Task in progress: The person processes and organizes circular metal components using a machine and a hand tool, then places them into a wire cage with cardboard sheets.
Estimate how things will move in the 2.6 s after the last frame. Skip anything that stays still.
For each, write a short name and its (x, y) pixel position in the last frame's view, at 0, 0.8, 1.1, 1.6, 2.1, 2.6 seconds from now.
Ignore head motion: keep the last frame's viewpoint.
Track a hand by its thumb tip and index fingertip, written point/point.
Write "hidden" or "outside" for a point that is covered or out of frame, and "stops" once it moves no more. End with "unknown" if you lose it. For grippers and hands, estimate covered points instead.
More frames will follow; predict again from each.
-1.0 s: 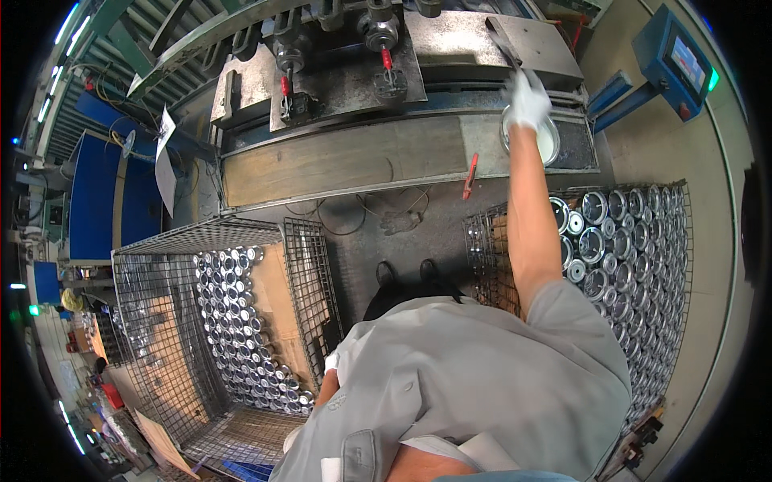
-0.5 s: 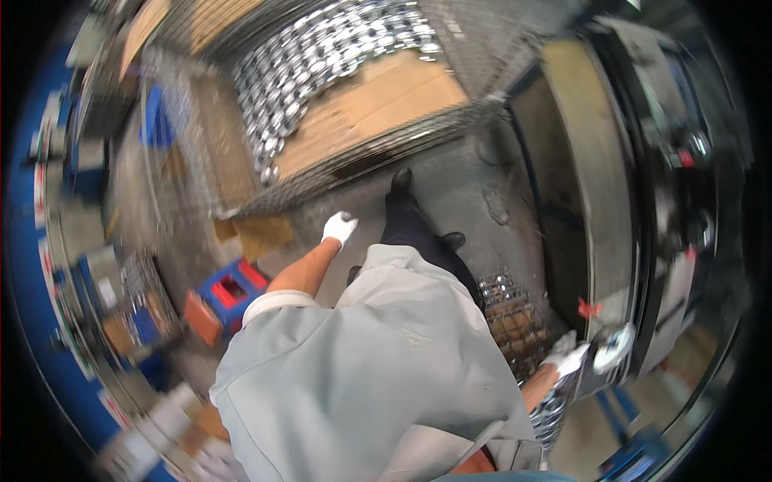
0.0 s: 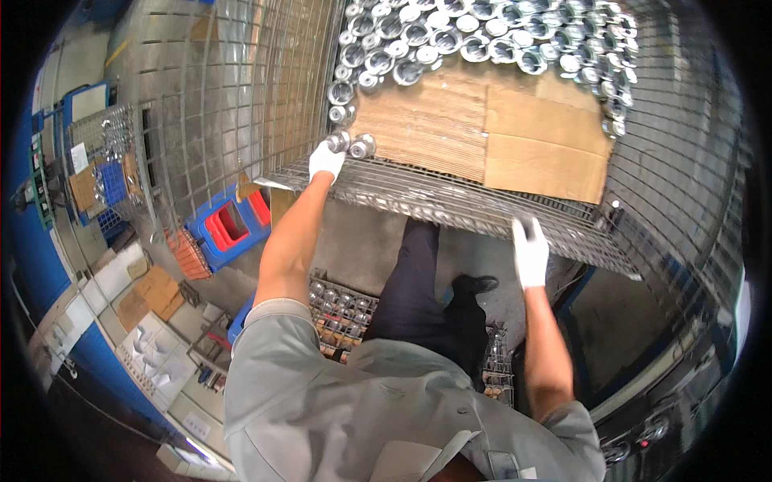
shiny round metal cup component: (362, 147) (386, 133) (478, 160) (590, 373) (663, 348) (668, 320)
shiny round metal cup component: (408, 71) (434, 93) (555, 159) (621, 429) (641, 398) (643, 389)
left hand: (345, 153)/(335, 146) (373, 121)/(387, 126) (462, 139)/(482, 143) (597, 392)/(608, 380) (667, 364)/(672, 358) (678, 332)/(686, 322)
right hand: (514, 227)/(519, 219) (451, 93)/(436, 99) (568, 174)/(539, 158) (620, 415)/(620, 391) (629, 386)/(636, 381) (643, 378)/(645, 374)

